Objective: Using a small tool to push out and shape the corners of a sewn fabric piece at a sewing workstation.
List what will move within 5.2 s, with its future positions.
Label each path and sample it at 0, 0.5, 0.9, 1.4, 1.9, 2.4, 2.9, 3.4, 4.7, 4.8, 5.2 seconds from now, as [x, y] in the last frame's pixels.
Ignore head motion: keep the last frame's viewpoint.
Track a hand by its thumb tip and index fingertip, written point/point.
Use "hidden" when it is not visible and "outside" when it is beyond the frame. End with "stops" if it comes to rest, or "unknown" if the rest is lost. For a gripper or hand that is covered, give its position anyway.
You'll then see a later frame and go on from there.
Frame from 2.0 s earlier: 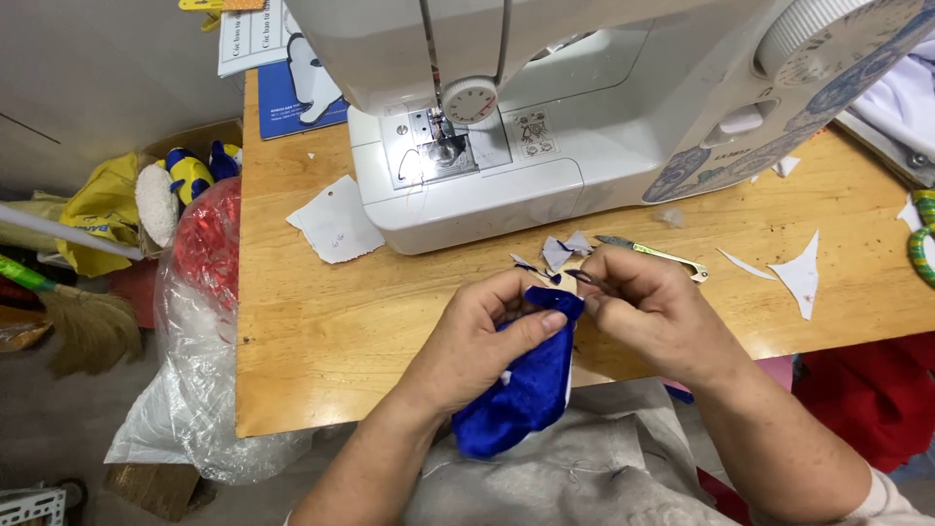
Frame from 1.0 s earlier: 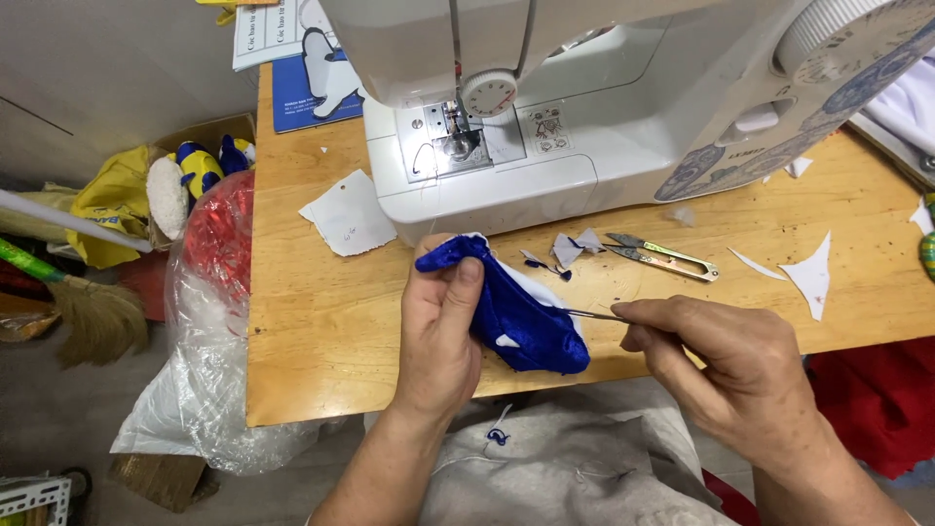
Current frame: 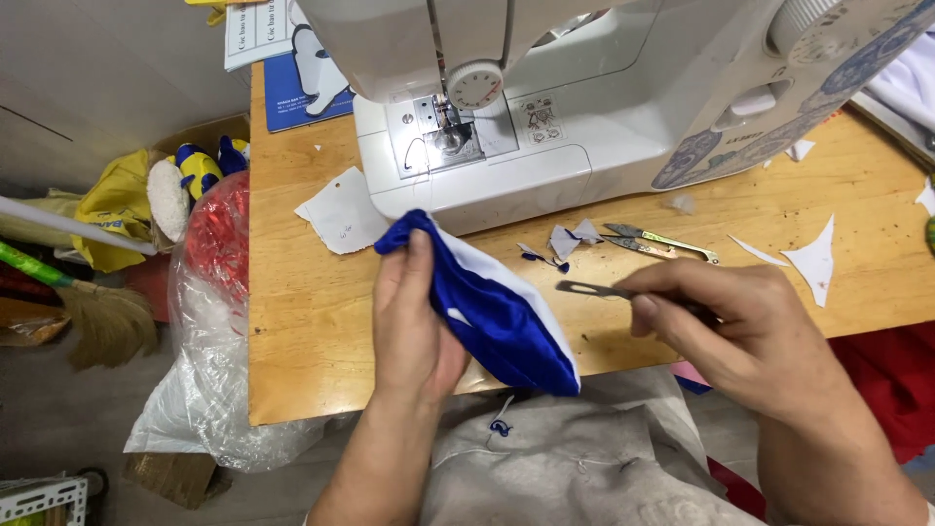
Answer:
blue and white sewn fabric piece: [489, 307] [507, 286] [538, 282] [491, 269] [502, 271] [505, 272] [511, 276] [519, 264] [512, 289] [515, 292] [535, 305]
slim metal poking tool: [599, 291] [591, 267] [641, 222] [561, 342] [577, 308] [586, 291] [591, 290] [594, 270] [592, 282] [586, 291] [592, 306]
left hand: [422, 235]/[431, 228] [429, 238]/[443, 234] [453, 248]/[455, 231] [429, 238]/[428, 233] [437, 254]/[437, 236] [439, 252]/[438, 260] [445, 245]/[438, 260] [493, 270]/[442, 244] [489, 272]/[482, 244] [494, 270]/[490, 248] [534, 293]/[539, 271]
right hand: [644, 304]/[623, 302] [580, 354]/[601, 288] [617, 273]/[612, 245] [608, 360]/[584, 342] [639, 343]/[606, 323] [646, 323]/[614, 305] [656, 317]/[619, 302] [647, 297]/[625, 285] [649, 301]/[620, 289] [638, 307]/[611, 297] [608, 317]/[587, 314]

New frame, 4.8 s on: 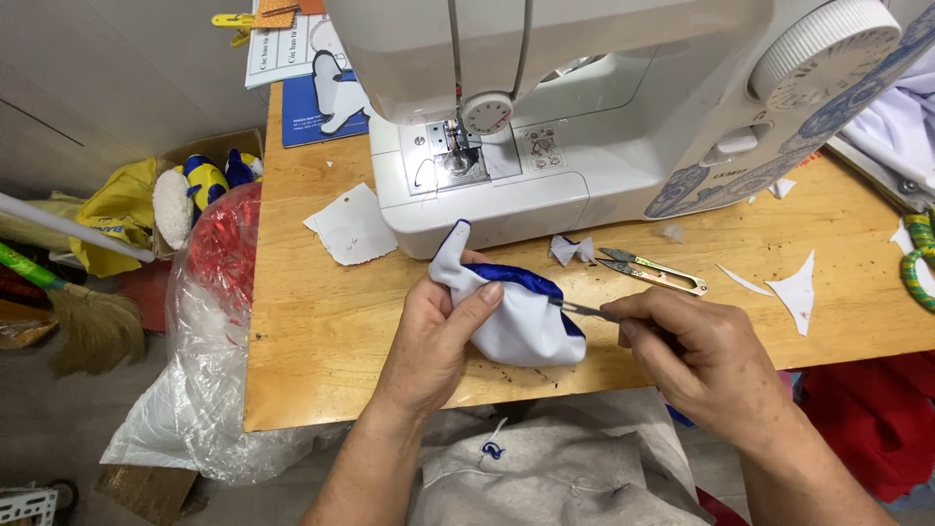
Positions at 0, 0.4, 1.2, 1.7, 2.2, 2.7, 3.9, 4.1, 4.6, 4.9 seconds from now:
blue and white sewn fabric piece: [517, 307] [536, 319] [551, 332] [557, 333] [560, 333] [565, 351] [564, 363] [574, 373] [564, 362] [572, 367]
left hand: [499, 284]/[495, 264] [535, 307]/[540, 288] [555, 314]/[538, 332] [548, 308]/[524, 338] [545, 306]/[540, 319] [579, 325]/[570, 328] [565, 309]/[563, 296] [575, 319]/[544, 354] [552, 306]/[537, 347] [569, 317]/[535, 358]
right hand: [633, 326]/[607, 316] [605, 334]/[585, 331] [591, 335]/[588, 340] [594, 342]/[592, 343] [602, 349]/[599, 347] [597, 357]/[588, 343] [603, 355]/[597, 351] [607, 353]/[597, 350] [604, 361]/[587, 351] [610, 360]/[591, 354]

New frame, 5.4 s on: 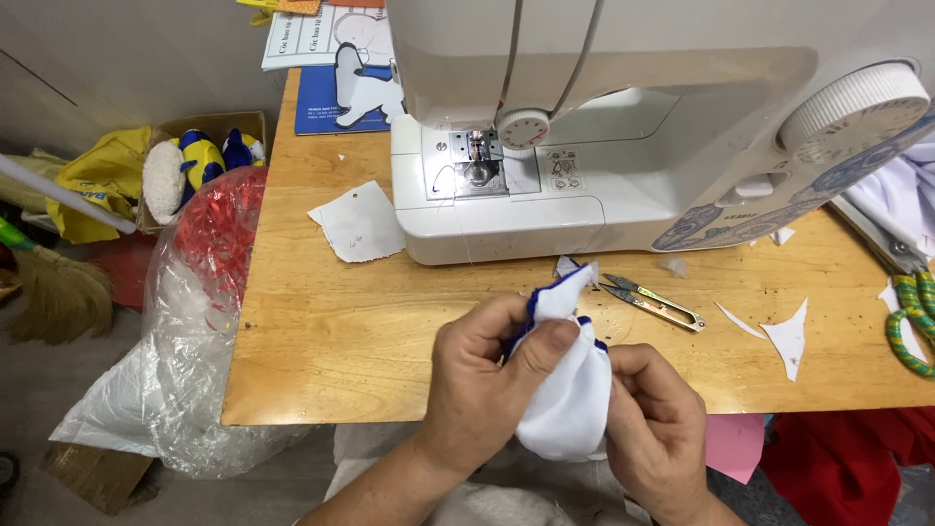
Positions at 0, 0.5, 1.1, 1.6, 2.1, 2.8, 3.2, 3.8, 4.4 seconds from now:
blue and white sewn fabric piece: [565, 374] [557, 359] [573, 372] [575, 371] [574, 364] [572, 367] [586, 384] [594, 393] [584, 384]
left hand: [569, 330]/[551, 346] [527, 302]/[527, 328] [559, 320]/[551, 346] [576, 337]/[557, 357] [561, 304]/[557, 319] [559, 317]/[547, 336] [578, 333]/[568, 352] [600, 348]/[571, 373] [580, 333]/[559, 337]
right hand: [605, 378]/[589, 381] [592, 383]/[573, 372] [603, 385]/[588, 385] [617, 378]/[603, 372] [611, 392]/[596, 383] [613, 396]/[598, 385] [616, 390]/[601, 386] [622, 397]/[611, 398] [619, 397]/[605, 394]

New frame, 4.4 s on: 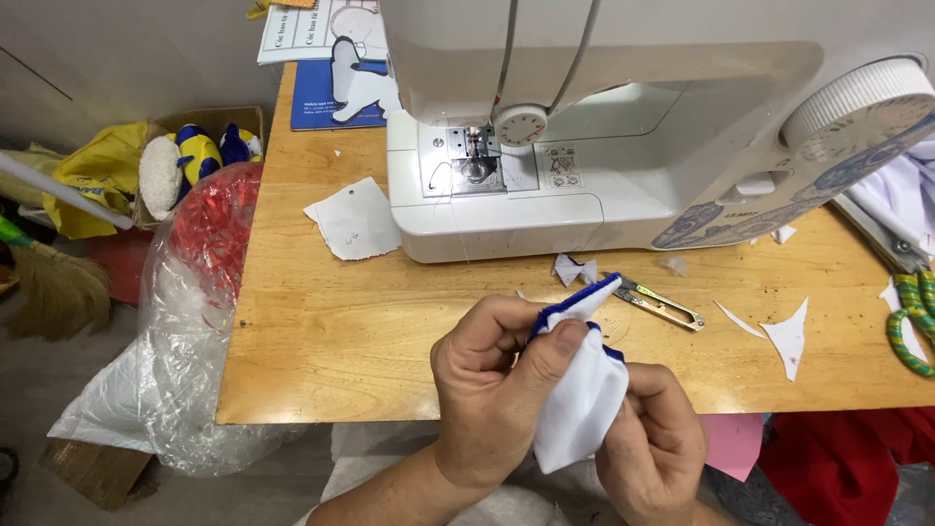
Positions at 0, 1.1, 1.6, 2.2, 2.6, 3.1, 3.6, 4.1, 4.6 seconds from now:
blue and white sewn fabric piece: [580, 384] [576, 387] [554, 365] [559, 374] [556, 349] [563, 359] [565, 375] [549, 347] [554, 360]
left hand: [575, 333]/[554, 336] [577, 338]/[555, 364] [538, 310]/[538, 308] [558, 322]/[541, 336] [539, 297]/[524, 315] [546, 306]/[550, 320] [562, 322]/[540, 357] [534, 301]/[530, 313] [557, 311]/[542, 334]
right hand: [615, 397]/[601, 394] [614, 390]/[596, 384] [593, 374]/[579, 370] [596, 367]/[583, 369] [600, 367]/[588, 362] [597, 377]/[590, 370] [602, 382]/[590, 377] [589, 368]/[574, 361] [587, 356]/[575, 361]

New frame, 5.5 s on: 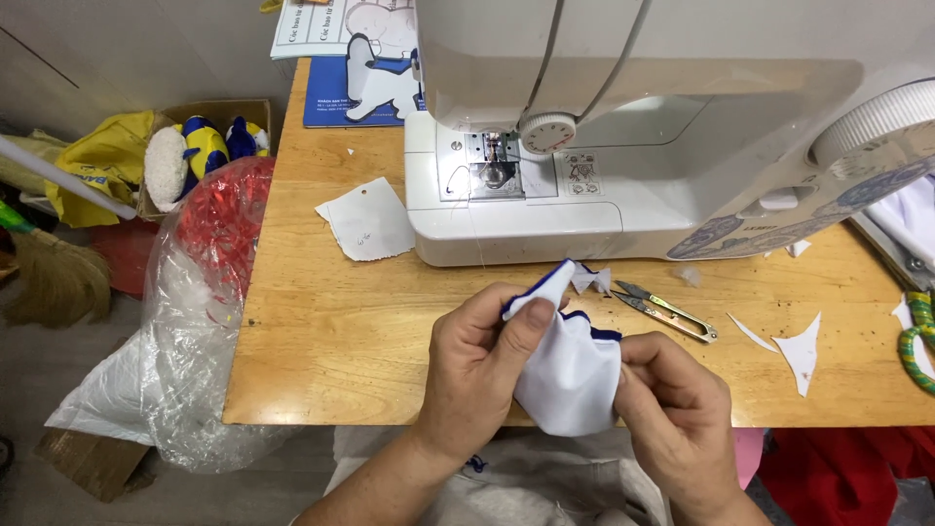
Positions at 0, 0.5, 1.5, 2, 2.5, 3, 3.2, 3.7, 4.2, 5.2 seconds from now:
left hand: [545, 310]/[553, 322] [578, 332]/[550, 359] [584, 336]/[582, 323] [579, 329]/[574, 322] [552, 312]/[553, 282] [554, 305]/[554, 310] [545, 297]/[547, 302] [531, 291]/[562, 288] [528, 298]/[556, 299] [528, 292]/[542, 288]
right hand: [612, 369]/[601, 376] [605, 372]/[590, 376] [587, 372]/[576, 384] [581, 365]/[577, 373] [593, 375]/[579, 378] [593, 362]/[585, 368] [595, 370]/[579, 372] [590, 359]/[580, 366] [589, 361]/[579, 371] [592, 361]/[581, 362]

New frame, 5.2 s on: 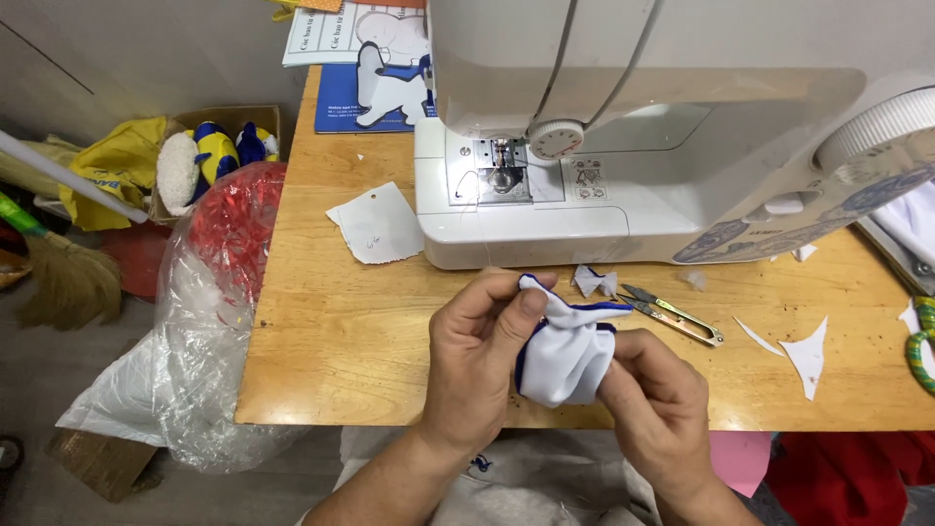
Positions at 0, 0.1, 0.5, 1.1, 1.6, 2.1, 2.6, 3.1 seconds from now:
blue and white sewn fabric piece: [564, 346] [564, 348] [572, 349] [551, 353] [543, 344] [544, 333] [549, 342] [552, 347]
left hand: [537, 295]/[551, 291] [540, 294]/[545, 314] [564, 311]/[564, 309] [534, 296]/[547, 302] [525, 295]/[538, 297] [531, 298]/[527, 277] [542, 307]/[543, 302] [557, 315]/[559, 321]
right hand: [599, 363]/[588, 365] [601, 371]/[589, 370] [600, 358]/[588, 358] [579, 352]/[574, 366] [573, 343]/[564, 358] [586, 348]/[571, 354] [579, 343]/[568, 356] [576, 339]/[567, 354]

